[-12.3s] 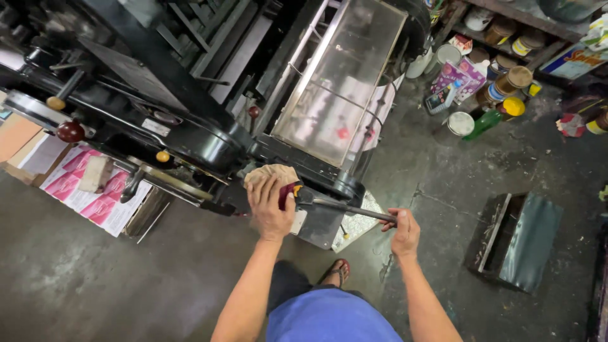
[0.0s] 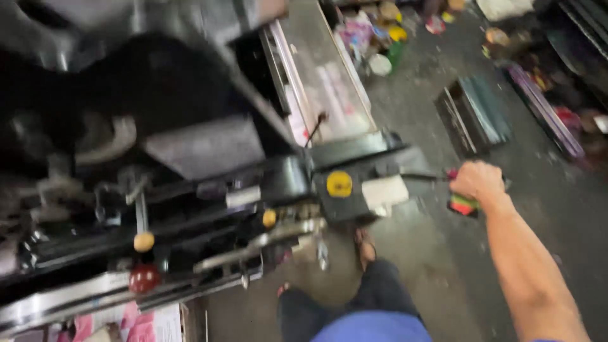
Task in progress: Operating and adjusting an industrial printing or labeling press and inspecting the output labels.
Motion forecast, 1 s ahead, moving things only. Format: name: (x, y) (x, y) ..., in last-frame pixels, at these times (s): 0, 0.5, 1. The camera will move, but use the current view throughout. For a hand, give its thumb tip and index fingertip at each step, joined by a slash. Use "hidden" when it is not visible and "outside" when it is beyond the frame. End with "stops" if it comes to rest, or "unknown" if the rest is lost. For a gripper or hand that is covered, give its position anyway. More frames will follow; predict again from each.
black metal control lever with red grip: (426, 178) (455, 211) (419, 220)
green, red and black cloth: (464, 204) (453, 279) (436, 259)
right hand: (459, 179)/(467, 179) (467, 251)/(486, 256) (436, 247)/(457, 251)

